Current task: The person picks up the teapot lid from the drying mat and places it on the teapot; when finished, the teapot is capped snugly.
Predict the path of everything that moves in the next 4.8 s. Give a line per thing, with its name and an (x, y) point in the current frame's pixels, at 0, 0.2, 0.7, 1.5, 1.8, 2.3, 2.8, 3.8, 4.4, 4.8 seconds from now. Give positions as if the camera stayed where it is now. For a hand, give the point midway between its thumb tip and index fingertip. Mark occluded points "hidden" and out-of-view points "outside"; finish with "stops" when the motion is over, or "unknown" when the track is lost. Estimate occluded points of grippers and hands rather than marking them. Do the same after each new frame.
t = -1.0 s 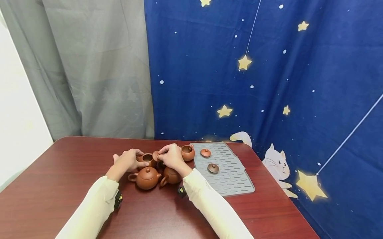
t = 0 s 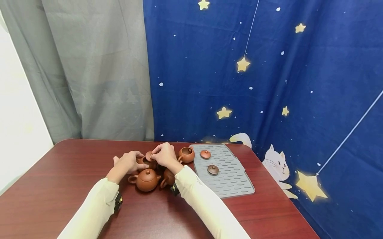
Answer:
left hand: (142, 163) (141, 163) (141, 163) (141, 164) (142, 164) (141, 163) (141, 164) (142, 162) (143, 161) (156, 158)
right hand: (146, 156) (146, 156) (145, 158) (143, 158) (143, 159) (143, 159) (143, 160) (147, 156) (157, 153) (167, 150)

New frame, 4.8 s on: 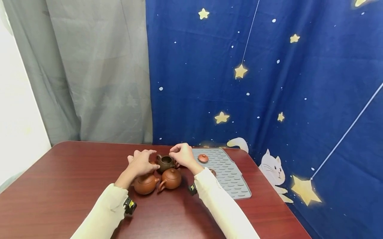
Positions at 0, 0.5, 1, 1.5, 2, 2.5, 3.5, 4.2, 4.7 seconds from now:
dark brown teapot lid: (213, 173) (213, 173) (213, 173) (213, 173) (213, 173) (210, 174) (208, 170) (195, 162) (188, 160)
left hand: (154, 161) (162, 161) stops
right hand: (166, 153) (180, 153) (194, 155) (203, 163) (206, 172) (206, 173) (204, 170) (192, 161) (186, 159)

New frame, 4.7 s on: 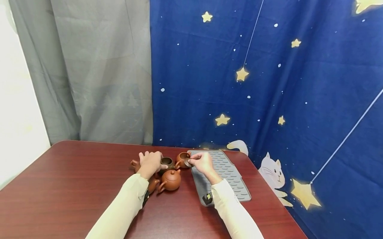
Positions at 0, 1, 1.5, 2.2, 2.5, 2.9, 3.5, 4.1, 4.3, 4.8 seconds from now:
dark brown teapot lid: (189, 162) (177, 158) (173, 157) (169, 158) (167, 159) stops
right hand: (186, 160) (174, 157) (171, 157) (166, 157) (164, 158) stops

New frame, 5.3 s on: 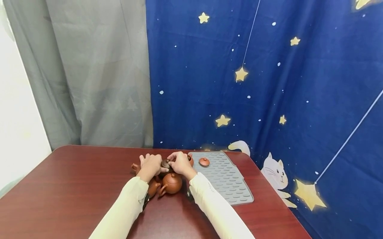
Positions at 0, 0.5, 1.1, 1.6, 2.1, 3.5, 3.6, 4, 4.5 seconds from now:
left hand: (160, 170) (160, 170) (160, 170) (160, 169) (161, 170) (176, 162) (177, 162) stops
right hand: (164, 162) (164, 162) (165, 162) (169, 163) (181, 162) (200, 164) stops

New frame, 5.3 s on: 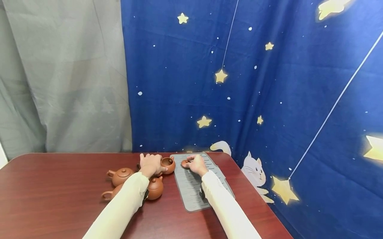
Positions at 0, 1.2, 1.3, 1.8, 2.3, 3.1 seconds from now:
orange-red teapot lid: (186, 164) (186, 165) (186, 165) (182, 161) (175, 158) (167, 159)
right hand: (182, 163) (183, 165) (182, 164) (179, 160) (172, 157) (165, 159)

